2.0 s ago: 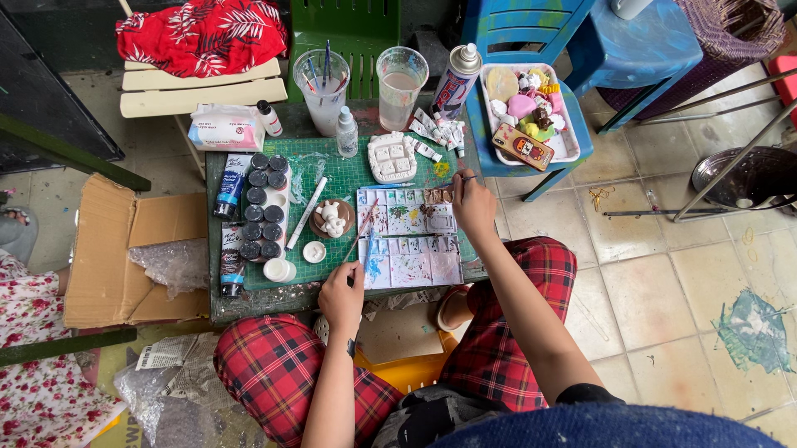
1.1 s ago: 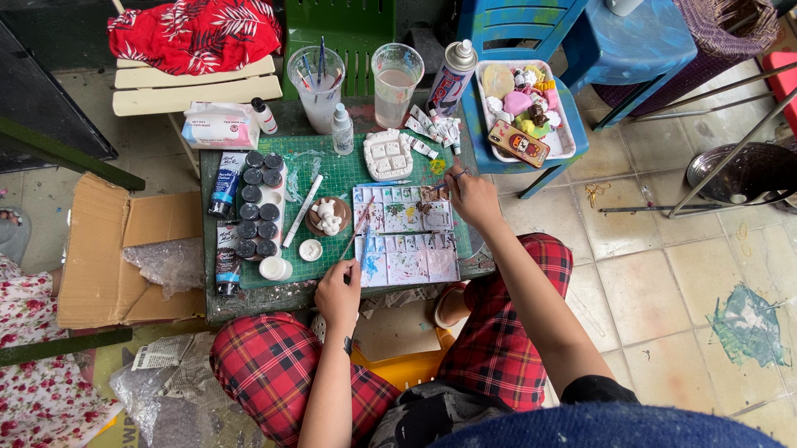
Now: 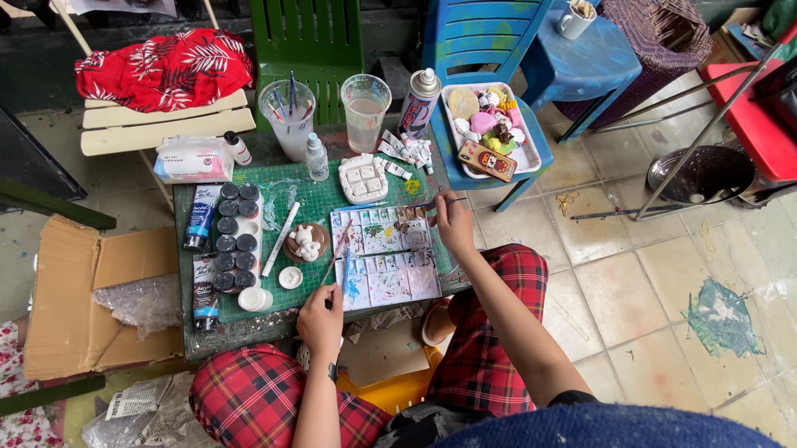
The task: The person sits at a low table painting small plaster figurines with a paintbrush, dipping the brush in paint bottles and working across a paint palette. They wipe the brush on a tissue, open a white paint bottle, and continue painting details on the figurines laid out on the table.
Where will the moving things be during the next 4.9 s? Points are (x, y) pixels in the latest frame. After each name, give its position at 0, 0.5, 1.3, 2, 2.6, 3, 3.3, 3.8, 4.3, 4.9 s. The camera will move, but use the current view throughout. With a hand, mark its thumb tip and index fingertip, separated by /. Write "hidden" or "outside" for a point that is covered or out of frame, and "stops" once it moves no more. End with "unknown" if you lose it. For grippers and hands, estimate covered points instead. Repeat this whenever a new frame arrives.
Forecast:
blue-handled paintbrush: (441, 203) (433, 209) (439, 219) (436, 219) (438, 213) (438, 219) (455, 218) (434, 207) (425, 202) (442, 200)
right hand: (437, 197)/(434, 201) (432, 207)/(431, 207) (432, 216)/(431, 214) (432, 215)/(432, 214) (433, 210)/(433, 209) (438, 213)/(438, 213) (445, 211)/(449, 212) (431, 207)/(433, 205) (425, 205)/(427, 202) (436, 197)/(437, 200)

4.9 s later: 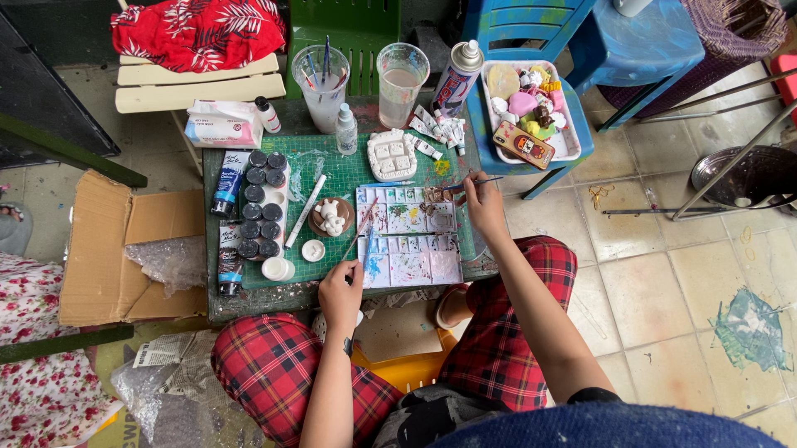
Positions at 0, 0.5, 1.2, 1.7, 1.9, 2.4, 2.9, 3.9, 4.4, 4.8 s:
blue-handled paintbrush: (470, 183) (472, 193) (465, 205) (457, 249) (449, 228) (429, 192) (254, 172) (237, 173) (488, 196) (506, 195)
white tissue: hidden hidden hidden (359, 265) (417, 242) (282, 223) (211, 221) (233, 220) (217, 215) (217, 215)
left hand: (358, 266)/(355, 262) (359, 265)/(355, 262) (360, 265)/(356, 263) (315, 256)/(314, 248) (395, 245)/(384, 226) (279, 242)/(265, 236) (217, 225)/(203, 228) (238, 213)/(225, 209) (281, 243)/(268, 224) (300, 271)/(258, 244)
right hand: (464, 179)/(465, 183) (460, 192)/(460, 192) (462, 203)/(462, 199) (444, 254)/(448, 251) (418, 250)/(443, 247) (397, 210)/(421, 208) (264, 211)/(254, 192) (248, 203)/(234, 186) (479, 211)/(475, 207) (492, 206)/(490, 206)

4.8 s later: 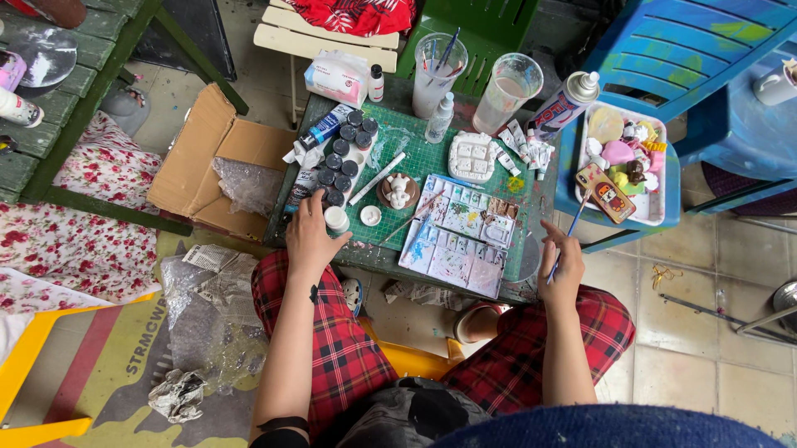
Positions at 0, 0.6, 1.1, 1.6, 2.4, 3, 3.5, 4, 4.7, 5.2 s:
blue-handled paintbrush: (569, 234) (504, 266) (476, 257) (457, 242) (481, 241) (493, 246) (505, 248) (502, 261) (508, 287) (495, 298)
white paint bottle: (336, 220) (335, 218) (335, 218) (343, 227) (428, 272) (438, 284) (474, 293) (471, 309) (482, 330) (457, 336)
white bottle cap: (370, 215) (385, 231) (446, 254) (429, 250) (464, 269) (470, 272) hidden hidden hidden hidden
left hand: (348, 232)/(322, 195) (394, 245)/(376, 226) (390, 253)/(344, 220) (360, 232)/(340, 223) (416, 255)/(438, 278) (444, 291)/(441, 278) (478, 298)/(470, 283) (482, 313)/(478, 316) (492, 339)/(494, 323) (465, 349)/(470, 339)
right hand: (550, 239)/(548, 239) (481, 256)/(487, 255) (438, 265)/(470, 265) (418, 262)/(452, 262) (462, 279)/(495, 267) (462, 284)/(496, 270) (490, 261)/(505, 266) (483, 270)/(499, 287) (496, 295)/(511, 307) (488, 313)/(508, 333)

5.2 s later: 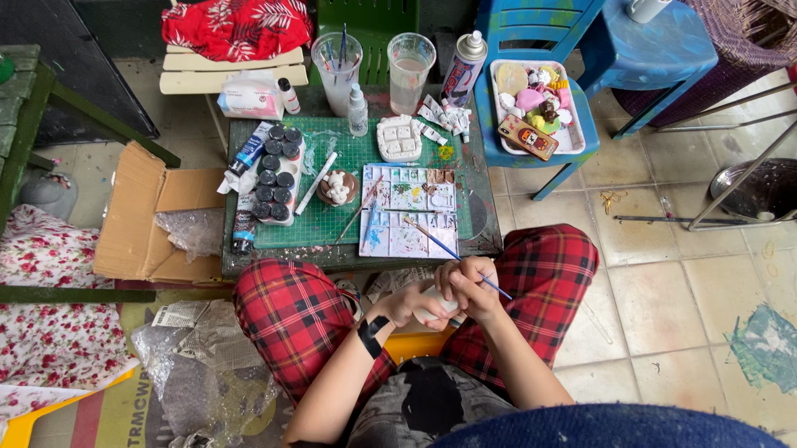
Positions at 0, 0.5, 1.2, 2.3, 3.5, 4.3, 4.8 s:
blue-handled paintbrush: (457, 258) (453, 231) (450, 231) (483, 234) (463, 230) (458, 233) (462, 236)
white paint bottle: (435, 305) (437, 273) (439, 264) (440, 273) (439, 275) (435, 274) (431, 279)
left hand: (447, 315)/(450, 306) (451, 287)/(442, 270) (451, 273)/(434, 244) (434, 258)/(442, 252) (465, 279)/(442, 259) (452, 275)/(434, 262) (449, 294)/(442, 287)
right hand: (454, 273)/(478, 286) (440, 236)/(459, 253) (444, 244)/(458, 247) (457, 268)/(479, 255) (453, 246)/(469, 255) (446, 229)/(452, 247) (438, 257)/(456, 260)

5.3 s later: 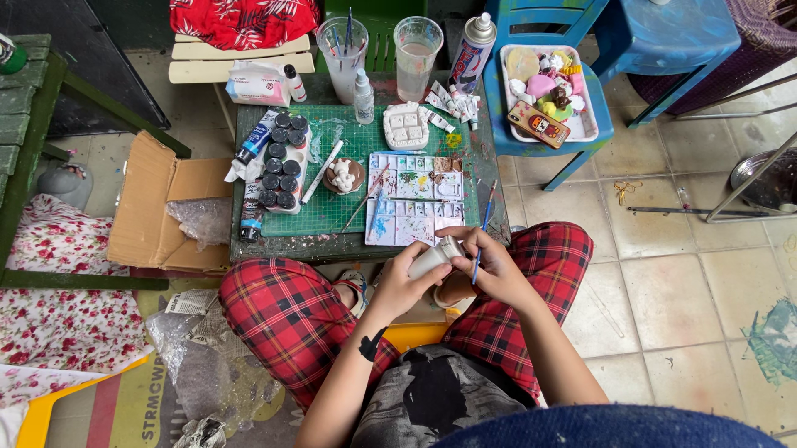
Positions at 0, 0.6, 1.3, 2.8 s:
white paint bottle: (430, 260) (439, 284) (428, 260) (449, 287)
white bottle cap: (450, 248) (456, 271) (442, 246) (471, 270)
left hand: (447, 268)/(440, 261) (432, 267)/(456, 288) (442, 264)/(424, 239) (448, 279)/(478, 279)
right hand: (455, 257)/(475, 256) (467, 283)/(494, 267) (448, 255)/(473, 242) (465, 239)/(479, 246)

